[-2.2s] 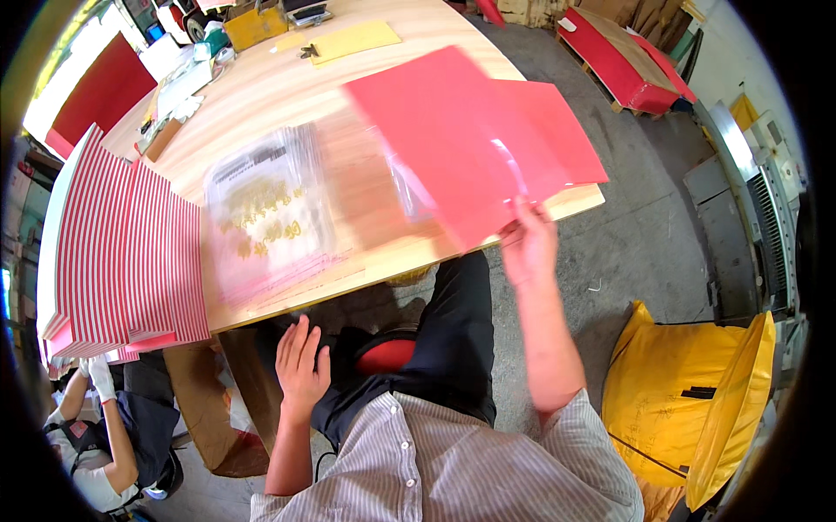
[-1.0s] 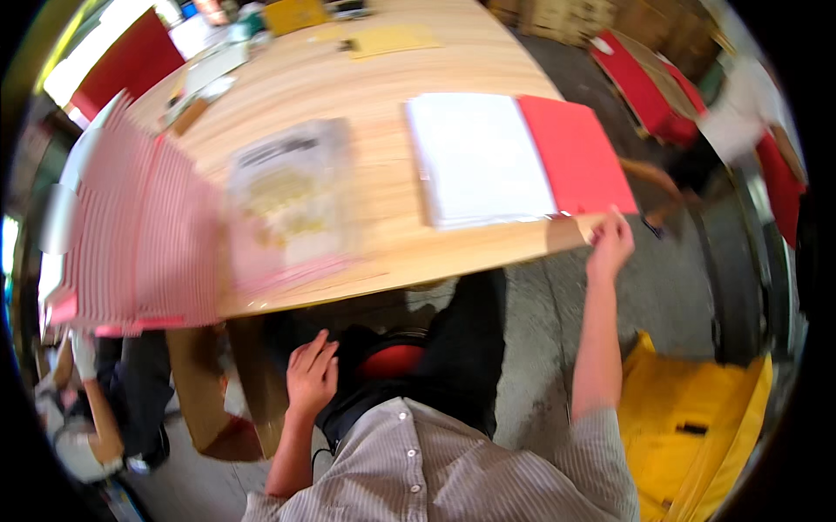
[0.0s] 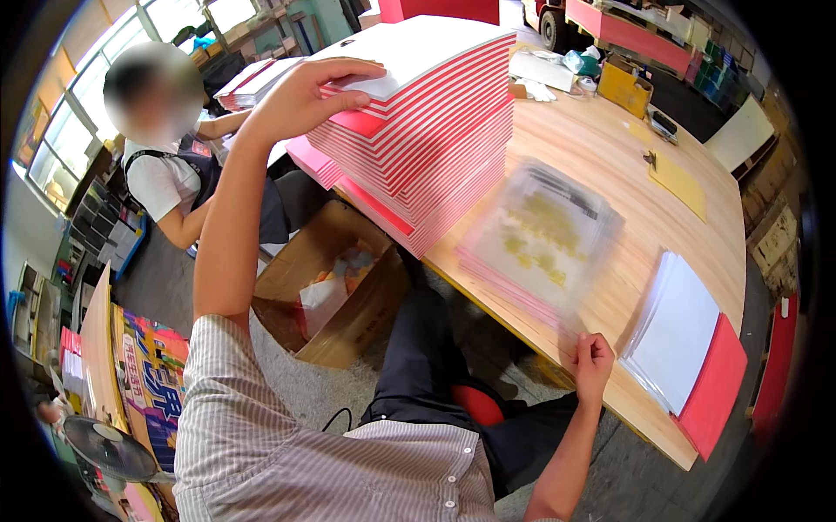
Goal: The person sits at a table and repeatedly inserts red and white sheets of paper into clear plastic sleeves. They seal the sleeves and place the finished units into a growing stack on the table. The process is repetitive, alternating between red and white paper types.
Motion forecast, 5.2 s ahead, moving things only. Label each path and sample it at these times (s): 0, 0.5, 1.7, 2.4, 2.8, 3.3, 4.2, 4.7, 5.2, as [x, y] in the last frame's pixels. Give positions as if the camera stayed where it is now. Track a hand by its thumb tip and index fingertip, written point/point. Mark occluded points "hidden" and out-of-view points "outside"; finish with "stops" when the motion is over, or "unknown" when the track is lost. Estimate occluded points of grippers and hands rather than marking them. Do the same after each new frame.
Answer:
bunch of white paper sheets: [408, 47] [417, 48] [419, 45] [416, 44] [423, 36] [410, 17] [610, 276] [567, 289] [558, 290]
left hand: [364, 98]/[378, 72] [366, 91]/[381, 74] [366, 84]/[380, 73] [359, 83]/[385, 54] [365, 75]/[383, 52] [358, 27]/[360, 22] [549, 220]/[551, 206] [520, 238]/[525, 219] [504, 256]/[511, 228]
right hand: [583, 333]/[581, 351] [587, 335]/[585, 353] [586, 336]/[584, 351] [587, 335]/[585, 353] [586, 335]/[584, 352] [582, 331]/[580, 346] [647, 366]/[657, 347] [605, 348]/[608, 340] [592, 346]/[604, 327]

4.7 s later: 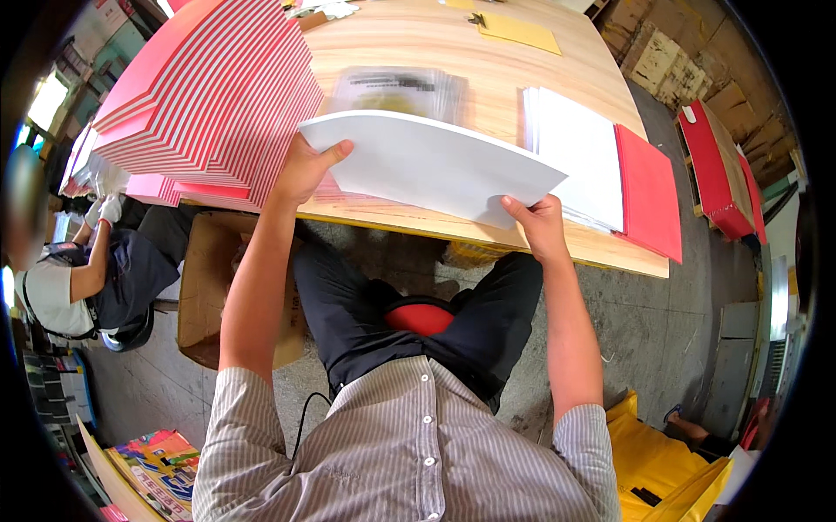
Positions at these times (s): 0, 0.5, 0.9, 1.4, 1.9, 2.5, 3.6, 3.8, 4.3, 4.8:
bunch of white paper sheets: [431, 164] [427, 170] [423, 171] [422, 168] [480, 207] [521, 296] [515, 300] [510, 302] [487, 310] [471, 312]
clear plastic sleeve with gold print: [392, 94] [392, 94] [392, 94] [392, 94] [392, 94] [392, 94] [392, 140] [393, 140] [395, 140] [399, 164]
left hand: [352, 140]/[350, 121] [349, 166]/[345, 138] [352, 167]/[347, 140] [354, 157]/[347, 130] [398, 132]/[400, 113] [390, 230]/[396, 202] [401, 214]/[407, 201] [403, 212]/[405, 202] [402, 206]/[405, 200] [414, 217]/[413, 216]
right hand: [503, 199]/[502, 191] [485, 203]/[489, 181] [486, 204]/[489, 183] [490, 202]/[491, 189] [555, 257]/[563, 235] [556, 346]/[553, 327] [551, 349]/[548, 331] [548, 351]/[546, 332] [537, 350]/[541, 331] [531, 347]/[534, 326]

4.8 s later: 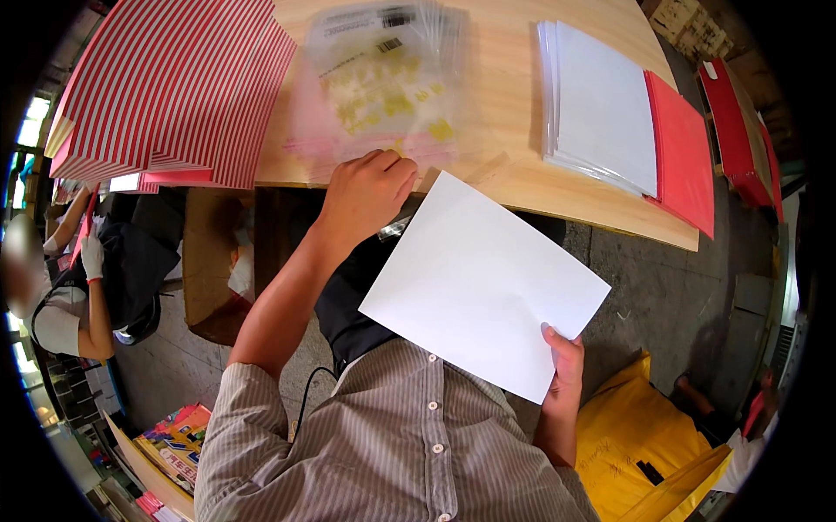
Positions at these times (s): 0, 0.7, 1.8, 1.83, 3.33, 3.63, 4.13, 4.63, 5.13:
bunch of white paper sheets: [481, 283] [511, 270] [508, 283] [508, 284] [510, 270] stops
clear plastic sleeve with gold print: [385, 115] [384, 134] [394, 132] [395, 132] [386, 132] [385, 129] stops
left hand: [408, 177]/[406, 176] [412, 217]/[419, 209] [413, 220]/[418, 213] [413, 221]/[418, 214] [392, 234]/[402, 222] [380, 263]/[369, 242] [404, 261]/[393, 223] [406, 248]/[400, 225] [406, 248]/[397, 227]
right hand: [547, 328]/[551, 301] [558, 326]/[565, 302] [545, 344]/[552, 323] [546, 344]/[552, 324] [548, 330]/[558, 311] [546, 328]/[554, 308] [552, 329]/[564, 307] stops

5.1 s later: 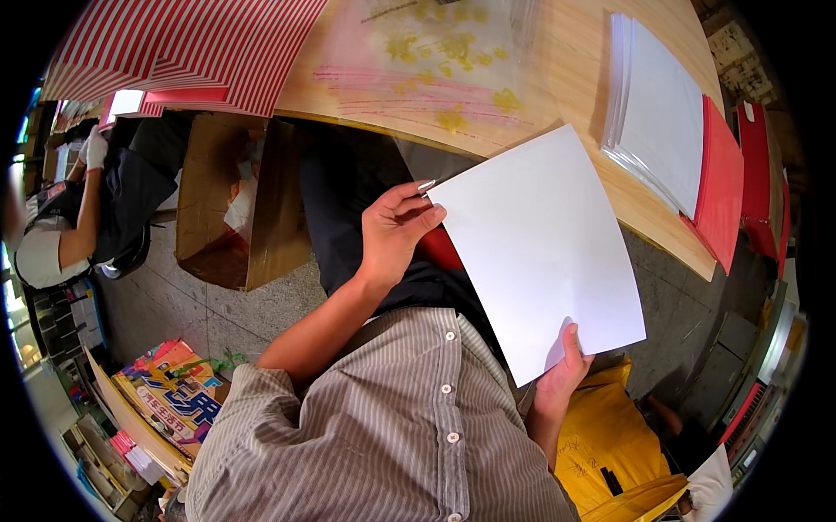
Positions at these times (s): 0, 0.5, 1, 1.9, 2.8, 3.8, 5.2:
bunch of white paper sheets: [545, 251] [545, 251] [544, 251] [543, 252] [535, 251] [531, 247] [530, 240]
clear plastic sleeve with gold print: [447, 74] [446, 76] [448, 78] [450, 79] [431, 84] [428, 95] [426, 106]
left hand: [439, 209]/[432, 184] [440, 215]/[433, 190] [440, 214]/[430, 187] [440, 212]/[430, 183] [441, 194]/[451, 186] [439, 192]/[447, 189] [451, 193]/[452, 180]

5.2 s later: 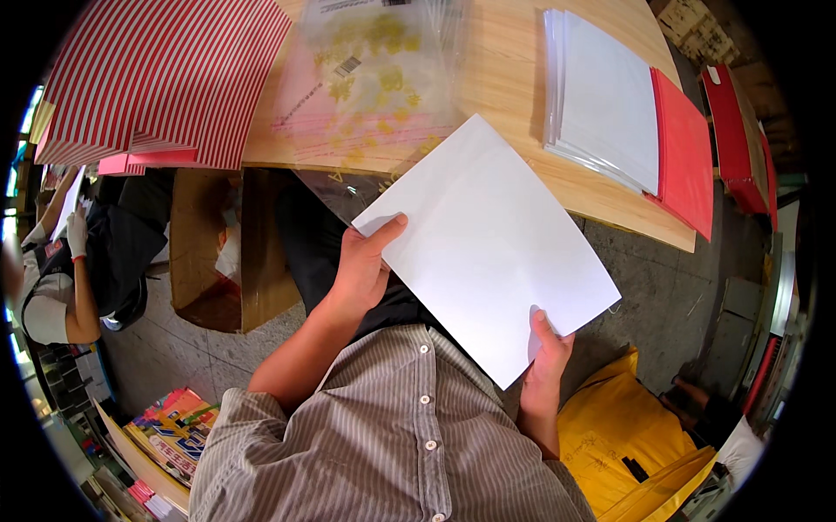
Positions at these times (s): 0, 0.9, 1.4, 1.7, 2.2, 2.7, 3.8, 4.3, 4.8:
bunch of white paper sheets: [487, 248] [484, 247] [486, 241] [480, 235] [471, 225] [470, 224] [460, 200] [462, 192] [459, 186]
clear plastic sleeve with gold print: [371, 141] [375, 147] [404, 149] [416, 162] [425, 172] [431, 171] [448, 185] [460, 189] [460, 186]
left hand: [402, 217]/[405, 204] [408, 221]/[410, 207] [419, 229]/[420, 214] [438, 249]/[437, 232] [455, 275]/[455, 254] [422, 248]/[426, 236] [412, 235]/[425, 227] [438, 249]/[444, 238] [418, 228]/[424, 216]
right hand: [538, 312]/[553, 288] [536, 308]/[548, 284] [538, 305]/[549, 281] [530, 296]/[542, 275] [522, 283]/[534, 263] [521, 301]/[525, 282] [510, 282]/[514, 260] [516, 279]/[520, 259] [512, 275]/[516, 255]

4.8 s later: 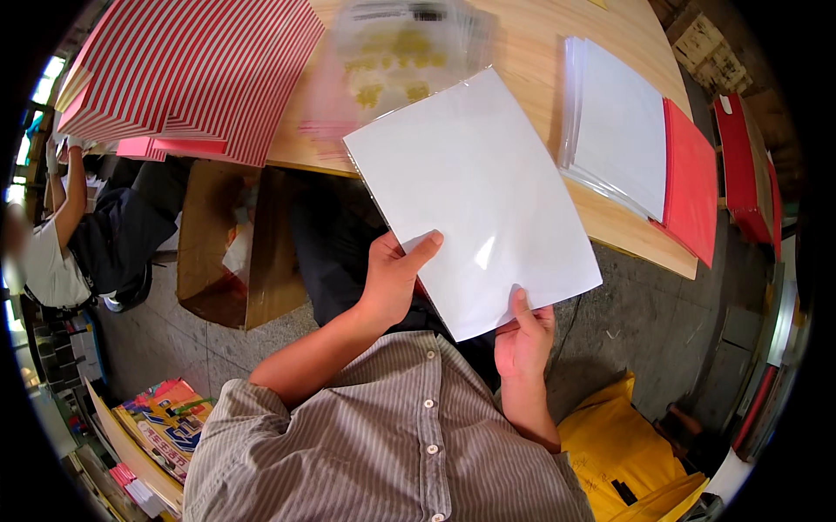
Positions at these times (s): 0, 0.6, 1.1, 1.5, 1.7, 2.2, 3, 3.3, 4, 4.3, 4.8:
bunch of white paper sheets: [475, 202] [446, 167] [445, 161] [440, 134] stops
clear plastic sleeve with gold print: [475, 202] [445, 172] [445, 167] [437, 142] [428, 137] [430, 139] [429, 139] [431, 140] [452, 142] stops
thin adhesive backing strip: hidden hidden [478, 271] [448, 248] [425, 234] [396, 232] [399, 233] [408, 232] [211, 259] [213, 243] hidden
left hand: [435, 238]/[441, 228] [409, 166]/[411, 159] [406, 197]/[390, 154] [388, 153]/[380, 112] [373, 158]/[362, 116] [489, 239]/[498, 223] [482, 238]/[496, 233] [478, 261]/[489, 257] [206, 267]/[207, 266] [201, 268]/[200, 266] [202, 260]/[193, 255]
right hand: [520, 289]/[525, 271] [494, 259]/[494, 236] [501, 256]/[488, 245] [497, 252]/[481, 251] [516, 253]/[497, 258] [517, 230]/[498, 226] [505, 226]/[492, 229] [511, 225]/[500, 227] [552, 225]/[544, 233] [552, 222]/[544, 229] [550, 231]/[539, 236]

